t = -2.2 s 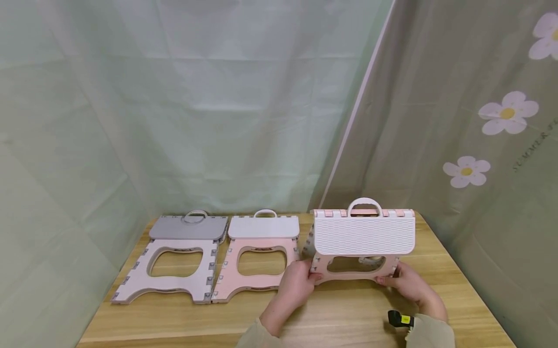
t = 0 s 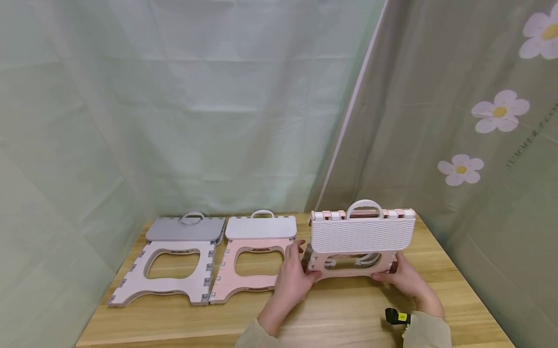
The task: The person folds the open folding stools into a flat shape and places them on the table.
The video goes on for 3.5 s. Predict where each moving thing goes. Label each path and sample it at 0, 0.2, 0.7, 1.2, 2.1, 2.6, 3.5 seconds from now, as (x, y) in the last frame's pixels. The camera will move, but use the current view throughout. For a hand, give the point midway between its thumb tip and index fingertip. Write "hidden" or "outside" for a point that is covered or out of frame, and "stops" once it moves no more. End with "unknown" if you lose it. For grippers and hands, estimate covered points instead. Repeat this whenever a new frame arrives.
pink folding stool with white seat: (357, 243) (358, 242) (358, 243) (357, 243) (354, 252) (352, 256) (345, 255)
left hand: (304, 259) (305, 261) (305, 265) (307, 268) (311, 264) (313, 271) (308, 268)
right hand: (369, 265) (367, 269) (367, 266) (367, 267) (385, 275) (384, 273) (374, 272)

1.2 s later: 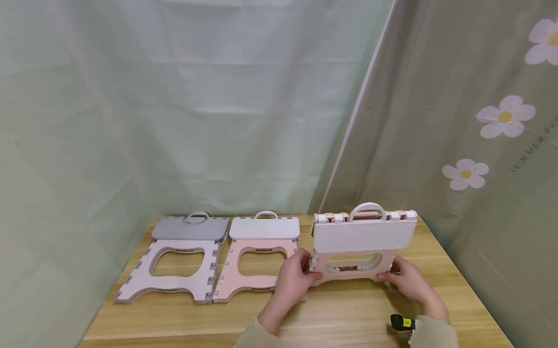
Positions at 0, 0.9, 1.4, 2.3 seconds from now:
pink folding stool with white seat: (359, 246) (357, 254) (355, 258) (348, 257)
right hand: (369, 270) (387, 278) (387, 276) (377, 275)

